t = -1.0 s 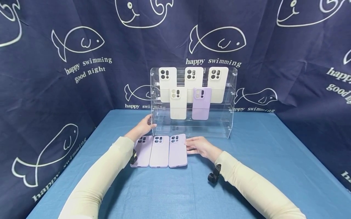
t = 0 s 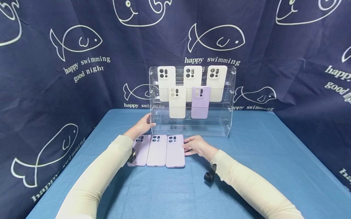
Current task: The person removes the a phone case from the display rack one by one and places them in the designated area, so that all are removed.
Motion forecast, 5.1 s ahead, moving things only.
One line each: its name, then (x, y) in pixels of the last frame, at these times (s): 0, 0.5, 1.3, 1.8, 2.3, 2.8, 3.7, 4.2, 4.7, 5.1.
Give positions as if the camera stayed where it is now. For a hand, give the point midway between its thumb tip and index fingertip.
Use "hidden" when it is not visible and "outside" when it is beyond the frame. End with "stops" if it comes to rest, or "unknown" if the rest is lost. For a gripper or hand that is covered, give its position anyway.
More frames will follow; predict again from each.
right hand: (186, 145) (186, 145) (185, 145) (186, 146) (187, 144) (191, 134) (202, 113) (208, 100) (214, 94) (215, 94)

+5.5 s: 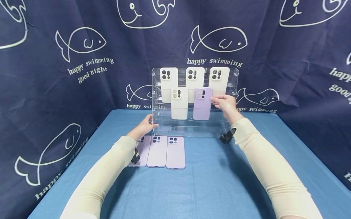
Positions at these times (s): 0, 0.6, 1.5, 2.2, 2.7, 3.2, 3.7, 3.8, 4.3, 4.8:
purple phone case: (203, 104) (203, 104) (203, 103) (204, 100) (205, 94) (205, 89) (204, 95) (204, 96) (202, 105) (200, 112)
right hand: (216, 98) (214, 101) (213, 103) (216, 98) (215, 95) (216, 90) (216, 95) (216, 96) (214, 103) (213, 110)

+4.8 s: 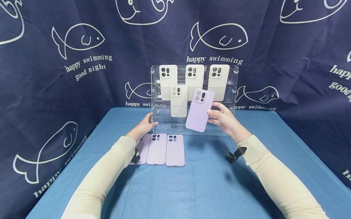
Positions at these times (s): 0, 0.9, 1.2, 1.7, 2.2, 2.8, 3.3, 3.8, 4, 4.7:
purple phone case: (200, 110) (198, 128) (197, 134) (195, 141) (195, 146) (194, 148) (192, 149) stops
right hand: (212, 108) (209, 124) (207, 129) (206, 135) (205, 140) (203, 143) (202, 145) stops

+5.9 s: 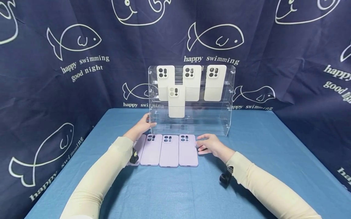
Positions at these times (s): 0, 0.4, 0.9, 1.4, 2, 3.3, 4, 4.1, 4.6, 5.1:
right hand: (200, 142) (199, 139) (199, 131) (199, 120) (196, 103) (189, 97) (186, 99) (186, 99) (186, 98) (188, 95)

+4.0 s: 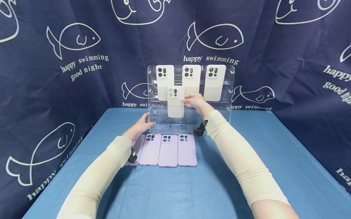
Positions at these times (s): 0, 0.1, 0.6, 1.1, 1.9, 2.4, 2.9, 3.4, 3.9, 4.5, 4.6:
white phone case: (176, 102) (176, 102) (176, 101) (176, 97) (181, 89) (184, 95) (189, 102) (190, 112) (191, 121) (196, 129) (197, 130)
right hand: (186, 99) (185, 99) (185, 98) (187, 94) (192, 87) (195, 91) (200, 97) (200, 106) (201, 116) (205, 125) (206, 126)

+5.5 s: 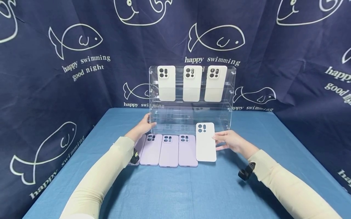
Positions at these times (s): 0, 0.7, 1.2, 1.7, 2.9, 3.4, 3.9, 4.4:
white phone case: (206, 142) (206, 148) (206, 150) (206, 150) (203, 150) stops
right hand: (215, 137) (215, 143) (215, 146) (214, 147) (213, 147) (213, 146) (215, 143) (219, 135)

